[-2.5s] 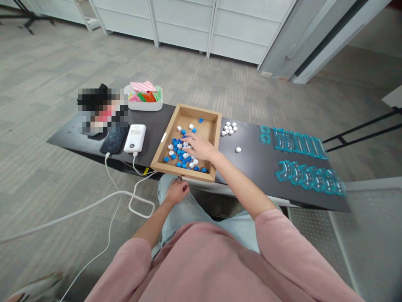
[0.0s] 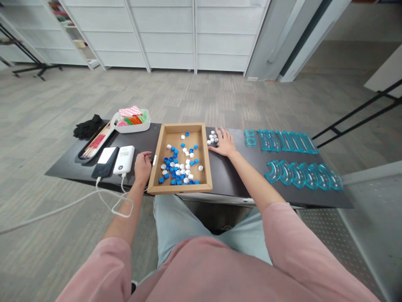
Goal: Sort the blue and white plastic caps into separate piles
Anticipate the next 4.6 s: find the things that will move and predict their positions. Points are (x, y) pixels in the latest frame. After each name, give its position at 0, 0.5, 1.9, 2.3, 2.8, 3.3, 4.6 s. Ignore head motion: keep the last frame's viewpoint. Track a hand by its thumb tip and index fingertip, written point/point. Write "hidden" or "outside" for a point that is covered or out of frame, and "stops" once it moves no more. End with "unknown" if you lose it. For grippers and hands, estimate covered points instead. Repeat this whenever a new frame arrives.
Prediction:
shallow cardboard tray: (181, 157) (181, 157) (181, 157) (182, 156) (181, 154) (181, 158) (186, 147)
handful of white plastic caps: (213, 138) (212, 144) (185, 156) (185, 156) (185, 156) (185, 156) hidden
left hand: (149, 154)/(154, 151) (154, 155)/(155, 155) (151, 156)/(155, 155) (159, 158)/(157, 151) (159, 158)/(159, 151) (166, 159)/(164, 157) (164, 155)/(163, 145)
right hand: (208, 147)/(216, 130) (208, 146)/(208, 144) (181, 144)/(179, 147) (222, 167)/(219, 165) stops

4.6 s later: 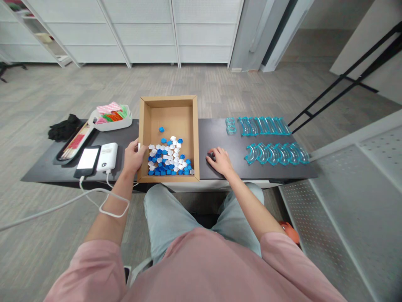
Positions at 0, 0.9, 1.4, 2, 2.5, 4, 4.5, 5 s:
shallow cardboard tray: (168, 138) (172, 148) stops
curved teal track piece: (251, 154) (251, 157) (230, 158) (215, 158) (187, 149) hidden hidden hidden
curved teal track piece: (262, 154) (262, 154) (241, 157) (238, 155) (238, 155) hidden hidden hidden
short teal track connector: (231, 131) (231, 131) (231, 131) (231, 131) (231, 131) (231, 131) (224, 134) hidden
right hand: (206, 157)/(205, 156) (249, 159)/(253, 151) (230, 167)/(229, 160) (212, 166)/(212, 161) (188, 159)/(188, 153) (203, 144)/(203, 142) (220, 136)/(221, 136) (194, 150)/(194, 144)

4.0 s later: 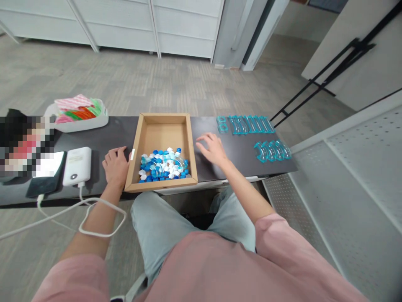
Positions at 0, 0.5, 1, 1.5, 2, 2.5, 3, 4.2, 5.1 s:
curved teal track piece: (262, 152) (262, 152) (262, 152) (262, 152) (262, 152) (262, 152) (261, 151) (212, 147) (168, 127)
curved teal track piece: (270, 151) (270, 151) (270, 151) (270, 151) (270, 151) (270, 151) (270, 150) (219, 143) (219, 150)
short teal track connector: (222, 120) (222, 120) (222, 120) (217, 120) (162, 123) (156, 129) stops
right hand: (197, 144)/(196, 141) (213, 135)/(214, 134) (188, 151)/(187, 145) (215, 124)/(218, 119) (164, 128)/(159, 118) (218, 129)/(217, 120) (256, 154)/(262, 148) (215, 151)/(214, 143) (218, 155)/(217, 148)

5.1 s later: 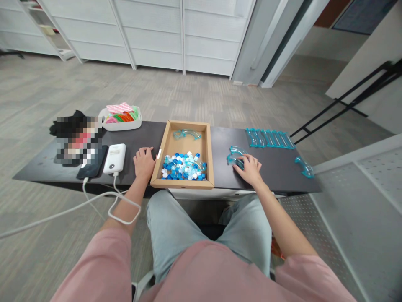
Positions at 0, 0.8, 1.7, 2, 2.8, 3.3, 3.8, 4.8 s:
curved teal track piece: (235, 160) (185, 142) hidden hidden hidden hidden hidden hidden
curved teal track piece: (238, 152) (238, 152) (202, 145) (188, 142) hidden hidden hidden hidden
clear teal track piece: (251, 138) (251, 138) (251, 138) (251, 138) (243, 138) (237, 141) (240, 145) (215, 154)
clear teal track piece: (257, 138) (257, 138) (257, 138) (257, 138) (247, 138) (242, 140) (249, 142) (225, 145)
clear teal track piece: (262, 138) (262, 138) (262, 138) (262, 138) (251, 137) (246, 139) hidden hidden
right hand: (234, 164)/(234, 158) (186, 145)/(185, 132) (204, 149)/(200, 143) (189, 148)/(187, 141) (243, 146)/(248, 146) (239, 144)/(244, 149) (243, 149)/(255, 152) (229, 150)/(225, 145)

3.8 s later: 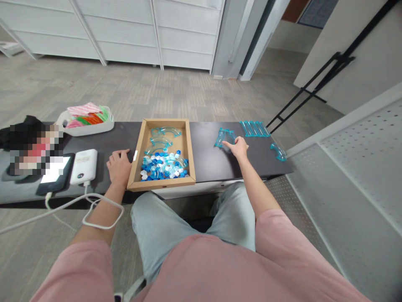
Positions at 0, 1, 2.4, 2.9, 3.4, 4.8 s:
clear teal track piece: (220, 138) (195, 149) (195, 149) (196, 148) (197, 147) hidden
clear teal track piece: (229, 134) (204, 139) hidden hidden hidden hidden
clear teal track piece: hidden hidden (204, 138) (171, 138) hidden hidden
right hand: (223, 142)/(235, 143) (210, 143)/(205, 139) (201, 146)/(203, 136) (171, 146)/(173, 139) (195, 152)/(195, 149) (268, 151)/(278, 144)

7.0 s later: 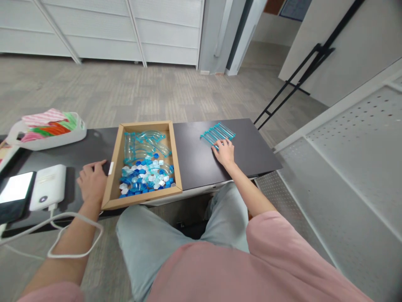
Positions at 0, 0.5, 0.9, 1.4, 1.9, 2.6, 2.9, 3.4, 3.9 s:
straight teal track piece: (210, 140) (182, 149) (149, 160) hidden hidden hidden hidden hidden hidden
straight teal track piece: (216, 136) (209, 140) (202, 145) (203, 142) (182, 131) hidden hidden hidden hidden
straight teal track piece: (222, 133) (215, 136) (208, 140) (208, 140) (208, 140) (209, 139) (206, 136) (162, 130) hidden
straight teal track piece: (227, 131) (209, 136) (209, 136) (209, 136) (209, 136) (209, 136) (209, 136) (209, 136) (205, 136)

